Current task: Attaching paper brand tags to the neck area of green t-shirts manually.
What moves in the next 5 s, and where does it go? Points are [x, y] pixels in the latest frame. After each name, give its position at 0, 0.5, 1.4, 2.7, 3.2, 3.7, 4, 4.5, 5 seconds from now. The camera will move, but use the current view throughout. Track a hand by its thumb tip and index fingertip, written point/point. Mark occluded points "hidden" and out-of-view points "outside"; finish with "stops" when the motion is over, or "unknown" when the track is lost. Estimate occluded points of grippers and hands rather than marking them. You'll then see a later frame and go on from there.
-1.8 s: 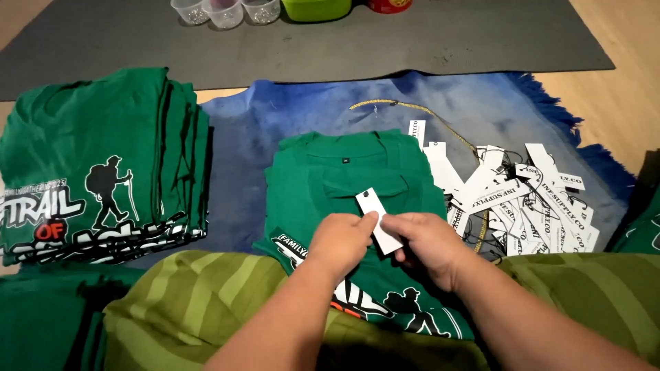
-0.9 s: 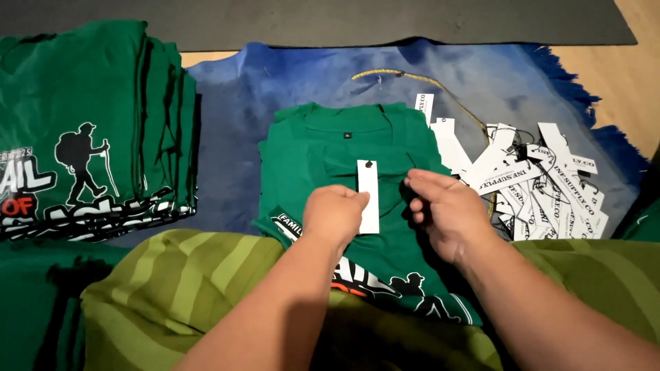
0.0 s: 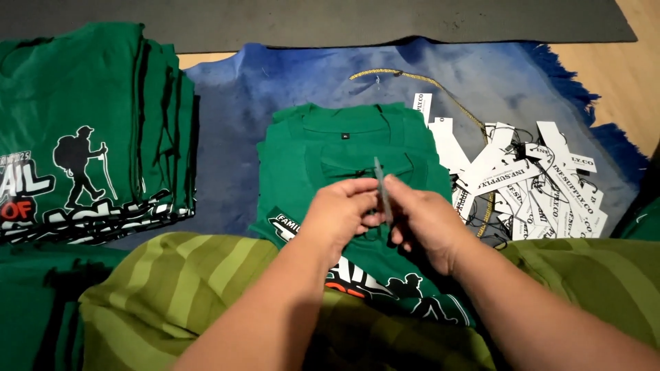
white paper brand tag: [383, 193] [385, 194] [392, 198] [370, 193] [368, 206] [360, 204] [370, 204] [370, 200] [362, 176]
left hand: [374, 199]/[374, 186] [357, 194]/[354, 193] [336, 184]/[339, 187] [376, 225]/[373, 229] [365, 198]/[360, 202] [356, 196]/[358, 194] [342, 198]/[365, 188] [344, 218]/[348, 220] [369, 215]/[373, 219]
right hand: [387, 177]/[383, 209] [378, 202]/[382, 212] [407, 201]/[407, 213] [376, 194]/[368, 198] [384, 205]/[377, 207] [423, 181]/[421, 175] [377, 202]/[382, 211] [372, 194]/[382, 203] [374, 185]/[380, 194]

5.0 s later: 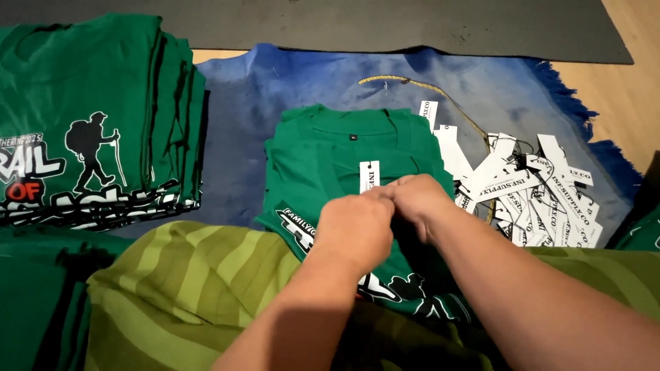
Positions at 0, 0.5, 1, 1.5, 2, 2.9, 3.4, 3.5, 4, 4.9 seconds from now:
white paper brand tag: [369, 180] [369, 176] [369, 177] [371, 175] [367, 190] [367, 190] [364, 191] [364, 185] [372, 176] [550, 143]
folded green printed t-shirt: [392, 258] [392, 258] [392, 258] [392, 258] [392, 258] [370, 224] [365, 232] [366, 223] [386, 236] [650, 191]
left hand: [376, 219]/[378, 223] [372, 207]/[370, 208] [371, 210]/[370, 211] [372, 205]/[370, 207] [343, 189]/[351, 187] [317, 179]/[341, 136] [292, 175]/[283, 161] [308, 146]/[294, 147] [316, 194]/[300, 195] [476, 159]/[482, 134]
right hand: [379, 191]/[385, 200] [407, 222]/[389, 211] [407, 209]/[393, 204] [402, 204]/[379, 198] [430, 189]/[404, 163] [438, 203]/[435, 186] [430, 214]/[432, 197] [432, 205]/[435, 186] [437, 222]/[440, 199] [616, 197]/[606, 161]

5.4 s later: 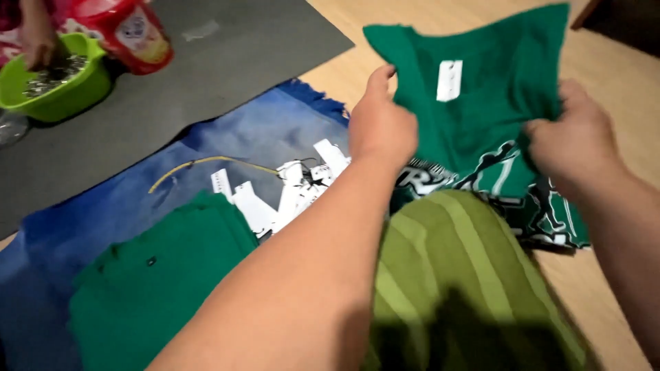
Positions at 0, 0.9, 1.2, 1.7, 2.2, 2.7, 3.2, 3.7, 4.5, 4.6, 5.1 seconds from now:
white paper brand tag: [449, 80] [533, 106] [533, 106] [533, 106] [533, 106] hidden hidden hidden hidden hidden hidden
folded green printed t-shirt: [476, 118] [523, 150] [437, 176] stops
folded green printed t-shirt: [155, 299] [155, 299] [155, 299] [155, 299] [155, 299] [155, 299] [166, 332] [133, 366] outside outside outside
left hand: [394, 115]/[391, 70] [406, 204]/[409, 206] [401, 212]/[404, 216] [336, 216]/[329, 189] outside/[255, 292] [261, 345]/[256, 312] [220, 348]/[223, 340] outside [278, 337]/[268, 314] [279, 337]/[270, 315] [262, 321]/[255, 311]
right hand: [540, 133]/[539, 100] [591, 201]/[600, 166] [576, 206]/[609, 166] [482, 185]/[506, 142] [319, 259]/[310, 216] [255, 362]/[246, 319] [283, 321]/[281, 320] [297, 325]/[289, 326] [309, 257]/[334, 259] [308, 252]/[334, 254] [333, 222]/[346, 229]

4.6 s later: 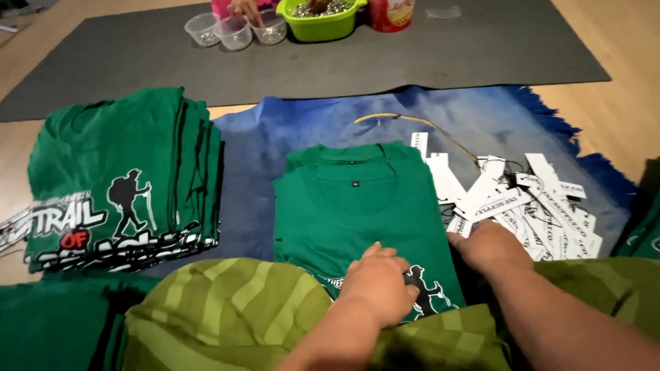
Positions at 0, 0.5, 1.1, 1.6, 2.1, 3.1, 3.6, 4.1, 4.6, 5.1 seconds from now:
white paper brand tag: hidden [491, 199] [382, 243] [383, 222] [347, 209] [357, 227] [379, 215] [328, 211] [355, 225] [391, 233]
left hand: [410, 291]/[400, 271] [407, 269]/[394, 260] [382, 236]/[388, 234] [395, 259]/[394, 250] [371, 236]/[369, 229] [369, 238]/[353, 228] [377, 237]/[373, 222] [334, 226]/[327, 215] [361, 237]/[346, 226] [376, 241]/[364, 229]
right hand: [453, 235]/[473, 249] [490, 219]/[493, 233] [403, 264]/[408, 280] [404, 269]/[405, 276] [429, 247]/[426, 246] [439, 221]/[450, 213] [424, 227]/[440, 188] [411, 245]/[402, 252] [488, 192]/[489, 211] [446, 231]/[436, 223]

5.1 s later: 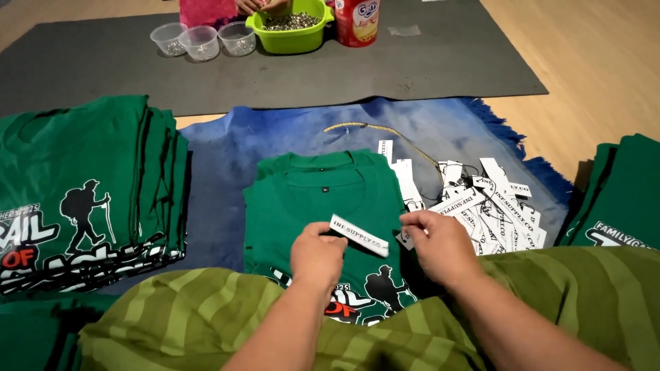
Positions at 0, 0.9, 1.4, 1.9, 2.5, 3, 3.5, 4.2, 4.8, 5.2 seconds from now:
white paper brand tag: [360, 235] [418, 263] [402, 261] hidden hidden [403, 258] hidden hidden hidden hidden
left hand: [346, 244]/[335, 232] [328, 230]/[330, 228] [318, 201]/[320, 192] [318, 194]/[324, 191] [320, 191]/[327, 191] [318, 195]/[323, 193] [313, 192]/[322, 194] [313, 189]/[322, 193] stops
right hand: [410, 231]/[401, 224] [424, 206]/[415, 210] [337, 202]/[339, 199] [336, 199]/[338, 201] [335, 187]/[336, 189] stops

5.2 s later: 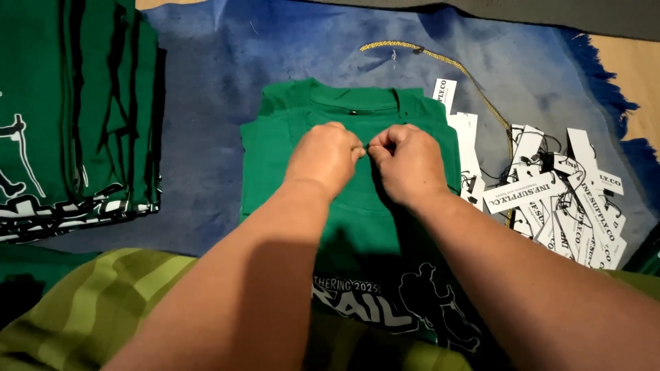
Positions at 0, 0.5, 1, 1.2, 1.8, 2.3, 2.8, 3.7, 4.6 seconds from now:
left hand: [349, 149]/[354, 154] [350, 150]/[355, 153] [348, 148]/[353, 157] [345, 146]/[352, 159] [345, 145]/[350, 158] [346, 148]/[351, 157] [335, 144]/[347, 157] [379, 218]/[362, 179] outside
right hand: [377, 153]/[376, 156] [377, 154]/[375, 156] [377, 152]/[375, 155] [377, 152]/[375, 155] [376, 150]/[375, 152] [375, 154]/[375, 156] [378, 152]/[376, 155] [388, 165]/[391, 177] [435, 272]/[437, 275]

